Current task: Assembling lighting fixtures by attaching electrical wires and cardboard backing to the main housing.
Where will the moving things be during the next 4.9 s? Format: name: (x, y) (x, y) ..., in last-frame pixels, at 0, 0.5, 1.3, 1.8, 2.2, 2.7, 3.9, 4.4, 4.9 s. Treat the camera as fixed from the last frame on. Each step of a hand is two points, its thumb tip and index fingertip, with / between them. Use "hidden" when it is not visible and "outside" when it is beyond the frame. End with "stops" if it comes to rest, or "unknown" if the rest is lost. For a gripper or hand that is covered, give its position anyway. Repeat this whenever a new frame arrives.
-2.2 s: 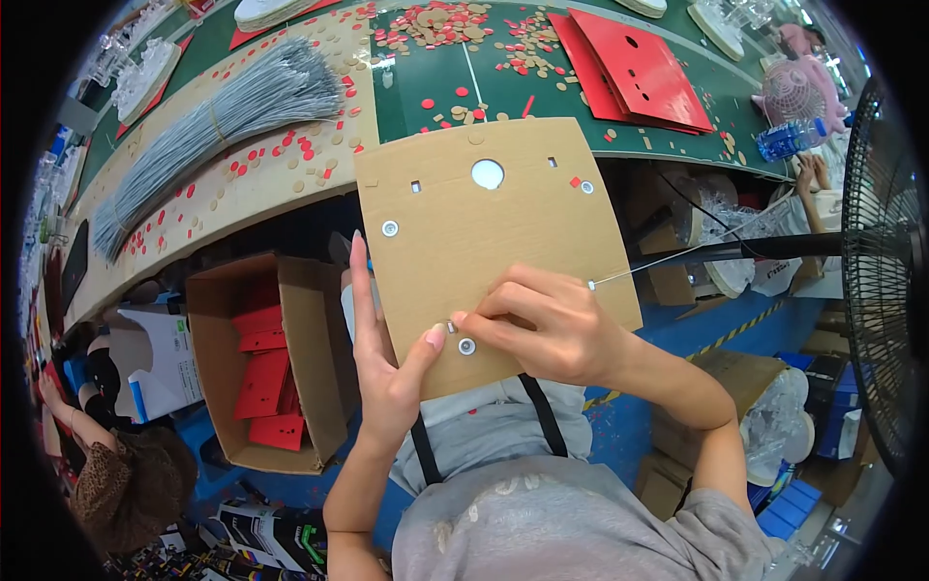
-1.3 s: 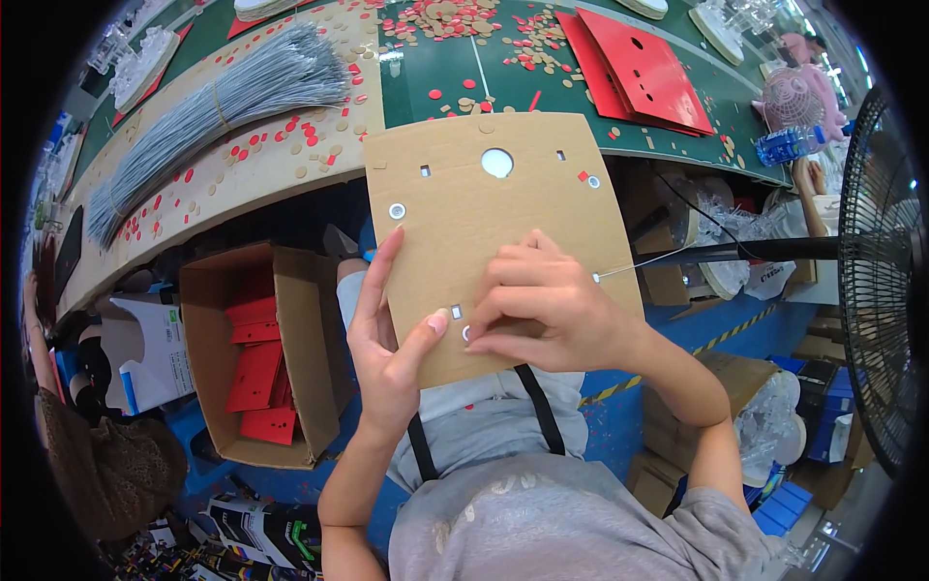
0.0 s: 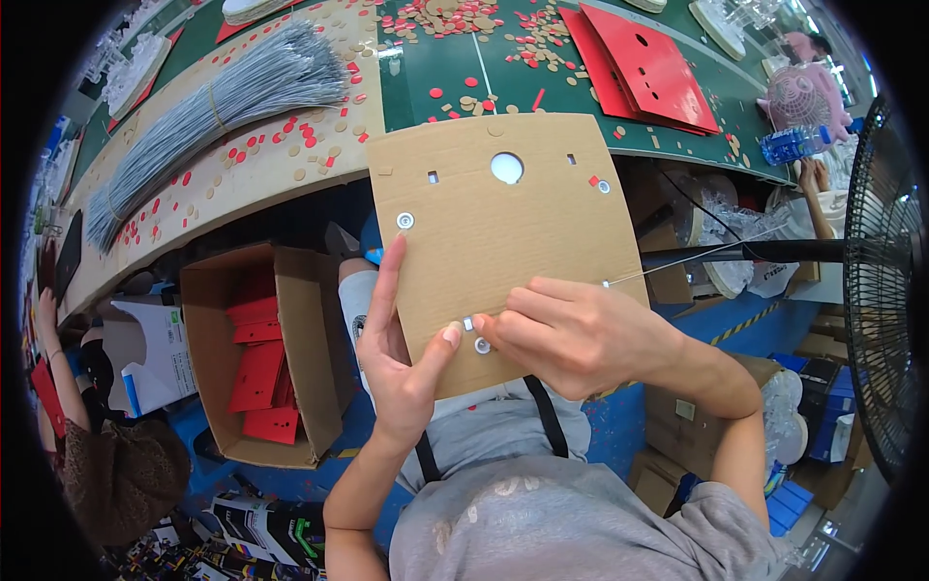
square brown cardboard backing: (507, 247) (511, 251) (510, 249) (505, 259) (503, 266) (527, 265) (508, 273) stops
thin silver wire tie: (646, 272) (647, 278) (637, 292) (638, 300) (638, 316) (651, 308) (649, 315) (645, 320) (642, 324)
left hand: (452, 329)/(397, 236) (454, 341)/(398, 239) (434, 334)/(440, 324) (427, 346)/(418, 353) (425, 279)/(413, 190) (523, 348)/(570, 284) (530, 330)/(548, 218) stops
right hand: (521, 348)/(488, 314) (532, 344)/(489, 322) (508, 346)/(488, 327) (499, 391)/(467, 331) (529, 383)/(534, 333) (751, 196)/(743, 169) (593, 232)/(581, 203) (601, 236)/(582, 202) (601, 241)/(589, 207)

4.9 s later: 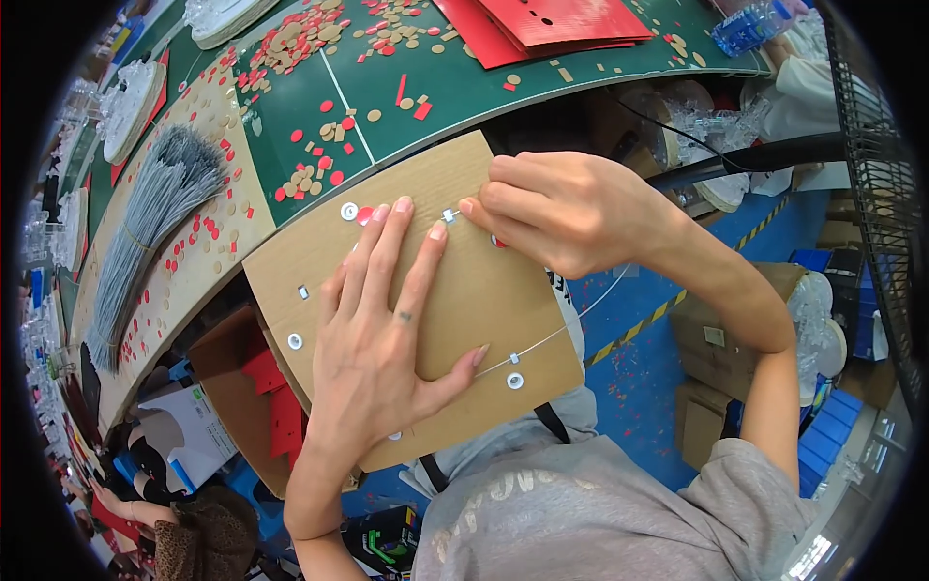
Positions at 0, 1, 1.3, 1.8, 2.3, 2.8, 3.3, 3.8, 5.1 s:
square brown cardboard backing: (412, 298) (415, 302) (415, 302) (421, 298) (431, 305) (430, 313) (424, 313) (432, 320) (446, 286)
thin silver wire tie: (585, 312) (629, 232) (596, 240) (576, 234) (569, 216) (548, 192) (546, 197) (536, 213) (501, 233)
left hand: (465, 350)/(435, 226) (424, 228)/(428, 209) (377, 246)/(368, 237) (290, 263)/(269, 234) (327, 289)/(264, 222) (332, 294)/(269, 224) (329, 296)/(270, 223) (338, 296)/(271, 223) (338, 287)/(330, 298)
right hand: (514, 224)/(477, 196) (497, 271)/(479, 236) (468, 305)/(462, 265) (375, 249)/(340, 250) (393, 268)/(343, 254) (416, 278)/(350, 264) (414, 282)/(358, 263) (412, 271)/(361, 256) (580, 255)/(581, 216)

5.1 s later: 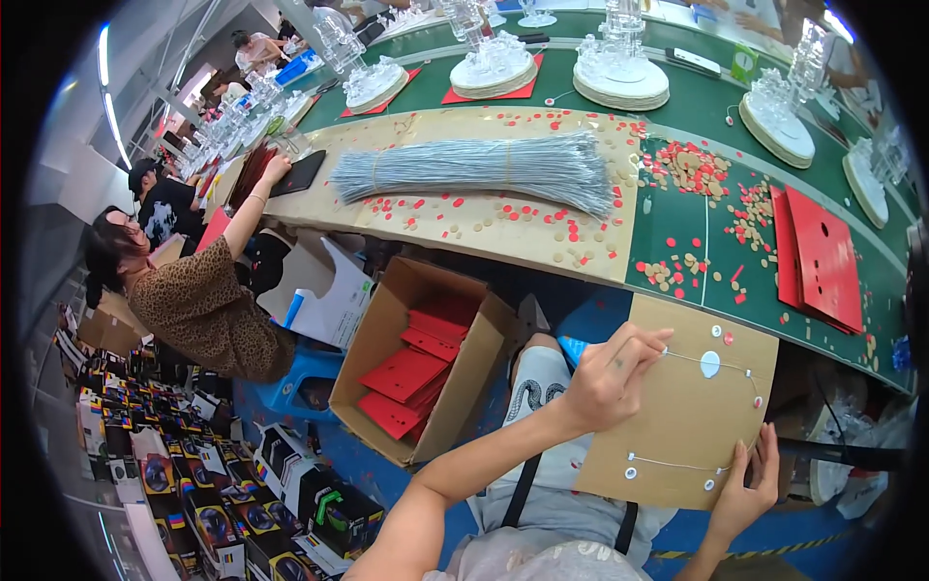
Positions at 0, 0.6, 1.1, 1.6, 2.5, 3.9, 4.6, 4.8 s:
square brown cardboard backing: (682, 407) (677, 411) (678, 397) (677, 402) (675, 414) (663, 411) (661, 437) (674, 422)
thin silver wire tie: (753, 399) (752, 410) (736, 394) (730, 453) (663, 477) (648, 479) (647, 493) (662, 489)
left hand: (646, 354)/(646, 357) (647, 333)/(649, 348) (631, 331)/(619, 352) (628, 352)/(619, 353) (638, 339)/(642, 334) (634, 360)/(647, 353) (652, 384)/(664, 368) (664, 383)/(668, 371)
right hand: (743, 449)/(761, 426) (728, 454)/(746, 419) (701, 448)/(733, 406) (662, 380)/(680, 317) (688, 350)/(685, 340) (667, 355)/(668, 348) (679, 362)/(670, 359) (681, 357)/(678, 352)

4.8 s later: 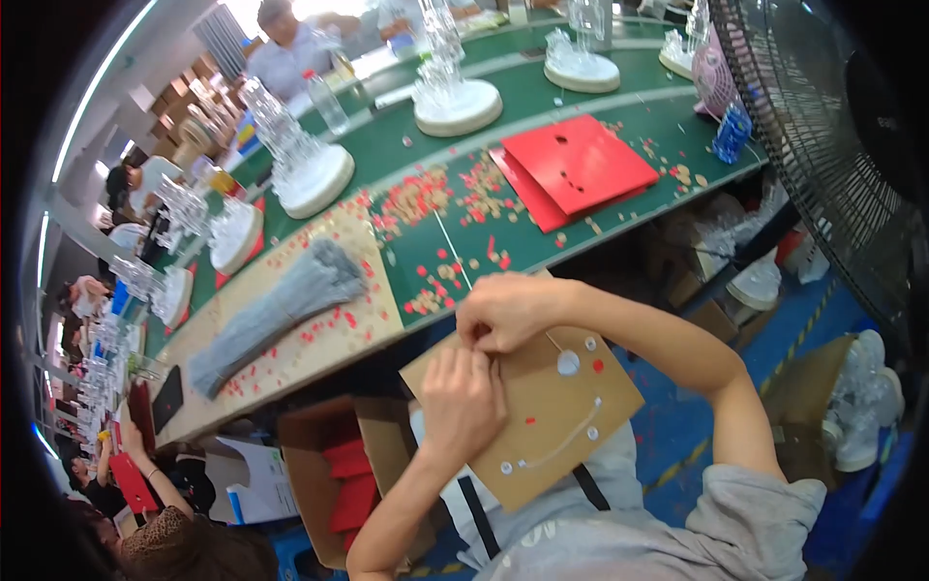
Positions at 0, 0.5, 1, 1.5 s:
thin silver wire tie: (563, 443) (545, 447) (555, 443) (556, 449)
left hand: (488, 373)/(481, 364) (463, 377)/(474, 340) (460, 388)/(481, 352) (464, 392)/(486, 361)
right hand: (483, 346)/(480, 344) (481, 360)/(487, 339) (491, 359)/(494, 343) (495, 360)/(486, 322)

